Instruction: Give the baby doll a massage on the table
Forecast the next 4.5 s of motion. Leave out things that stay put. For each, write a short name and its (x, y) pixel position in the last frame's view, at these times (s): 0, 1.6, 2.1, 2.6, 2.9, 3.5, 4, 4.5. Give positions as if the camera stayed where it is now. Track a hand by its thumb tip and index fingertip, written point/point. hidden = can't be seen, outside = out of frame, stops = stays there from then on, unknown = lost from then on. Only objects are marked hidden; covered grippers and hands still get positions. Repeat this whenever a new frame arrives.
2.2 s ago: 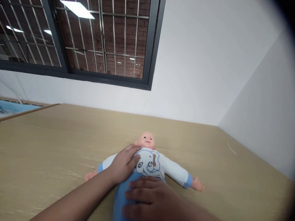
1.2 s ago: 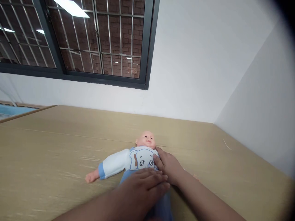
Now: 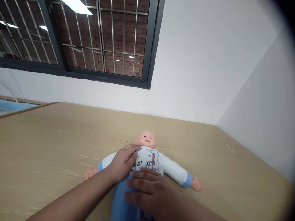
baby doll in white and blue elephant outfit: (144, 173) (143, 164) (146, 159) (148, 164) (148, 168) (147, 158) (147, 154) (146, 160)
left hand: (137, 153)/(142, 148) (110, 149)/(116, 142) (122, 140)/(126, 136) (131, 152)/(130, 137) (133, 156)/(140, 149) (128, 144)/(126, 139) (123, 140)/(124, 138) (127, 142)/(125, 141)
right hand: outside/(124, 199) (176, 150)/(169, 146) (170, 149)/(166, 143) (164, 148)/(166, 137) (164, 156)/(157, 145) (170, 144)/(170, 140) (175, 142)/(171, 141) (167, 144)/(170, 140)

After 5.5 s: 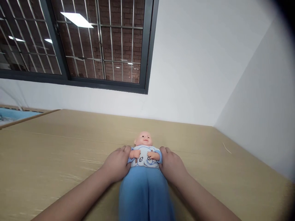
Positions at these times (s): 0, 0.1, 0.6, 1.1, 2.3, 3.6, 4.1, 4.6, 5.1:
baby doll in white and blue elephant outfit: (145, 170) (145, 169) (145, 161) (145, 162) (144, 166) (142, 166) (143, 173) (143, 171) (144, 165)
left hand: (129, 160)/(130, 158) (129, 157)/(127, 156) (122, 146)/(122, 143) (124, 146)/(124, 144) (127, 147)/(124, 148) (124, 146)/(121, 148) (128, 164)/(130, 158) (130, 159)/(128, 158) (124, 146)/(124, 147)
right hand: (163, 162)/(161, 157) (160, 157)/(162, 155) (169, 148)/(168, 145) (167, 149)/(168, 147) (166, 149)/(168, 147) (162, 149)/(165, 144) (163, 159)/(157, 155) (159, 155)/(159, 151) (168, 148)/(169, 145)

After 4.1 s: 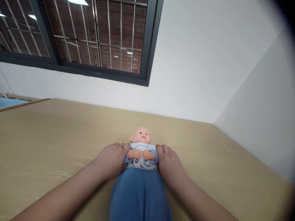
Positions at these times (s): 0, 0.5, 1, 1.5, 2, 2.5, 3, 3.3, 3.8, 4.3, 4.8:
baby doll in white and blue elephant outfit: (141, 171) (141, 169) (143, 162) (142, 162) (143, 173) (144, 172) (139, 164) (140, 160) (140, 165) (142, 172) (143, 163)
left hand: (125, 161)/(127, 154) (128, 156)/(125, 154) (121, 142)/(121, 142) (124, 146)/(123, 148) (127, 161)/(126, 159) (127, 160)/(125, 159) (120, 143)/(119, 142) (117, 141)/(117, 138) (127, 147)/(123, 146) (119, 158)/(124, 157) (122, 144)/(121, 145)
right hand: (163, 157)/(157, 152) (159, 152)/(159, 148) (168, 145)/(169, 142) (164, 146)/(167, 139) (163, 159)/(158, 154) (162, 159)/(158, 153) (165, 146)/(164, 143) (167, 146)/(164, 142) (161, 150)/(162, 142) (163, 159)/(157, 154) unknown

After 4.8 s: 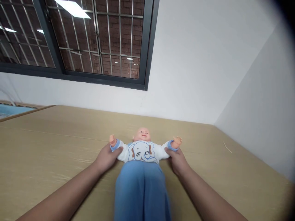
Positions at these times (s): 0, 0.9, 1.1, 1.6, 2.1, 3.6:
baby doll in white and blue elephant outfit: (142, 166) (144, 164) (143, 168) (143, 172) (142, 170) (143, 168)
left hand: (122, 147)/(121, 149) (120, 146)/(121, 145) (124, 153)/(121, 152) (123, 163)/(126, 159) (123, 154)/(122, 153) (116, 194)/(131, 181)

